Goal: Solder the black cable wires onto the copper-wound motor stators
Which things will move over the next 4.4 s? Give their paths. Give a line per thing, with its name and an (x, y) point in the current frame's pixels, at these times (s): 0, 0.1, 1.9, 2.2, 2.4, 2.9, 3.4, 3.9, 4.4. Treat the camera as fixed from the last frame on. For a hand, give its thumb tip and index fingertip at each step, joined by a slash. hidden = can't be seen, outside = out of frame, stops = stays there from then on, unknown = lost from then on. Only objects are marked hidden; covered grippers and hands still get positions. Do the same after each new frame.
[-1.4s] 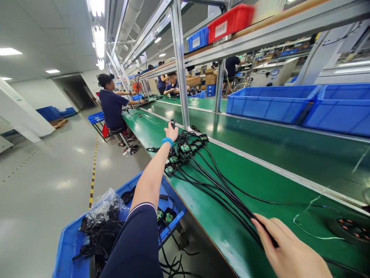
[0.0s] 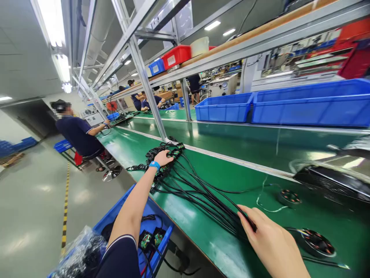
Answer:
bundle of black cables with circuit boards: (194, 193) (193, 194) (200, 204) (197, 196) stops
single black cable: hidden hidden hidden hidden hidden (277, 240) (277, 240) (266, 219) (257, 212)
left hand: (172, 157)/(169, 151) (173, 160)/(171, 156) (287, 267)/(268, 265) (304, 245)/(289, 232) (343, 263)/(314, 230) (299, 212)/(290, 215) (286, 213)/(286, 217) (306, 234)/(300, 235) (314, 245)/(303, 243)
right hand: (243, 213)/(238, 206) (264, 230)/(255, 222) unknown

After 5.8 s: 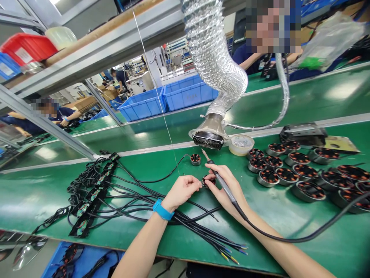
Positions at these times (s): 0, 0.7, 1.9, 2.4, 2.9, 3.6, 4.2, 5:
soldering iron: (224, 186) (230, 192) (250, 210) (251, 210) (251, 204) (218, 185) (232, 188) (231, 188)
copper-wound motor stator: (209, 181) (206, 180) (206, 180) (206, 180) (206, 180) (209, 182) (222, 185) (222, 183)
single black cable: (149, 196) (148, 194) (148, 195) (147, 195) (147, 197) (145, 195) (151, 199) (174, 196)
left hand: (205, 182)/(201, 188) (204, 184)/(202, 191) (204, 184)/(201, 190) (204, 183)/(201, 190) (205, 183)/(201, 190) (202, 182)/(200, 187) (196, 168)/(201, 166) (223, 183)/(210, 187)
right hand: (209, 179)/(206, 166) (216, 185)/(212, 172) (228, 194)/(220, 195) (229, 193)/(221, 194) (230, 188)/(222, 186) (210, 185)/(203, 171) (220, 188)/(215, 172) (220, 186)/(216, 172)

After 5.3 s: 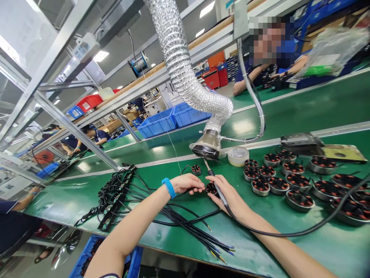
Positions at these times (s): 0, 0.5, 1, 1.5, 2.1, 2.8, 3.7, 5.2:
soldering iron: (220, 193) (213, 190) (213, 191) (216, 190) (215, 190) (222, 195) (250, 200) (242, 200)
copper-wound motor stator: (212, 188) (209, 188) (209, 190) (207, 188) (206, 188) (199, 179) (197, 165) (193, 165)
copper-wound motor stator: (196, 170) (196, 170) (196, 170) (196, 170) (196, 170) (196, 170) (193, 160) (187, 162)
copper-wound motor stator: hidden hidden hidden hidden hidden (256, 187) (237, 189) (224, 191)
single black cable: (173, 197) (173, 199) (172, 201) (156, 193) (153, 193) (149, 189) (157, 189) (157, 189)
left hand: (208, 187)/(204, 190) (204, 189)/(202, 192) (202, 191)/(200, 194) (203, 189)/(199, 195) (198, 188)/(196, 192) (192, 171)/(190, 176) (202, 171)/(197, 163) (197, 196)/(199, 200)
right hand: (211, 192)/(206, 178) (206, 187)/(199, 179) (206, 187)/(200, 178) (208, 185)/(203, 178) (208, 186)/(203, 179) (216, 188)/(209, 180) (241, 195)/(237, 182) (224, 191)/(228, 180)

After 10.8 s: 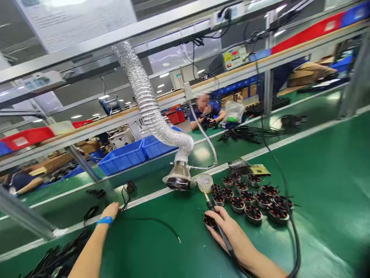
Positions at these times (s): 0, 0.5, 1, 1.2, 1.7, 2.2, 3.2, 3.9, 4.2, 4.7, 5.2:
soldering iron: (220, 228) (216, 227) (217, 229) (218, 229) (218, 229) (216, 231) (212, 229) (211, 227) (211, 228) (212, 229) (203, 227)
copper-wound motor stator: (210, 220) (209, 222) (209, 221) (209, 221) (207, 222) (204, 223) (201, 224) (200, 223) (199, 224) (200, 224) (192, 224)
single black cable: (147, 219) (147, 219) (147, 219) (147, 219) (147, 219) (129, 231) (141, 238) (141, 238) (141, 238) (141, 239) (132, 244)
single black cable: (123, 202) (120, 206) (103, 214) (103, 214) (103, 214) (103, 214) hidden hidden hidden hidden hidden
left hand: (115, 209)/(118, 208) (116, 213)/(115, 217) (123, 213)/(124, 218) (159, 256)/(157, 263) (163, 229)/(167, 236) (177, 232)/(178, 234) (190, 216)/(191, 228) (189, 216)/(190, 231) (195, 223)/(196, 234) (198, 258)/(194, 256) (187, 227)/(189, 229)
right hand: (212, 224)/(204, 215) (215, 230)/(206, 218) (214, 228)/(205, 218) (212, 225)/(204, 216) (208, 226)/(204, 215) (206, 228)/(200, 215) (203, 230)/(197, 218) (202, 229)/(196, 217) (201, 229)/(195, 217) (202, 230)/(197, 217) (192, 225)/(188, 215)

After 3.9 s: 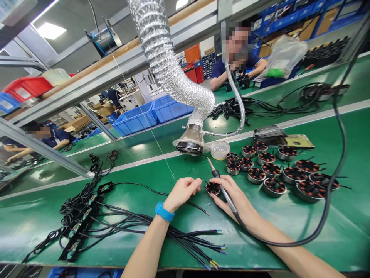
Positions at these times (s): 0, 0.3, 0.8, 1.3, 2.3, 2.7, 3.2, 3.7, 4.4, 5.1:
soldering iron: (225, 193) (225, 194) (226, 194) (218, 193) (214, 199) (214, 200) (215, 201) (216, 194) (233, 192) (236, 196)
copper-wound motor stator: (213, 188) (212, 188) (212, 188) (205, 188) (207, 195) (207, 194) (206, 196) (206, 189) stops
single black cable: (153, 190) (153, 190) (154, 191) (145, 195) (145, 198) (146, 196) (147, 200) (143, 197) stops
left hand: (202, 180)/(201, 191) (208, 187)/(207, 196) (206, 213)/(202, 211) (199, 190)/(201, 191) (197, 186)/(196, 192) (195, 185)/(195, 190) (196, 194)/(198, 199) (199, 192)/(199, 197) (193, 182)/(194, 186) (193, 182)/(195, 185)
right hand: (214, 193)/(210, 182) (213, 192)/(209, 182) (214, 193)/(210, 182) (205, 189)/(202, 180) (202, 189)/(202, 189) (202, 190)/(201, 189) (200, 196)/(200, 190) (203, 187)/(203, 183) (214, 180)/(210, 177) (217, 185)/(211, 188)

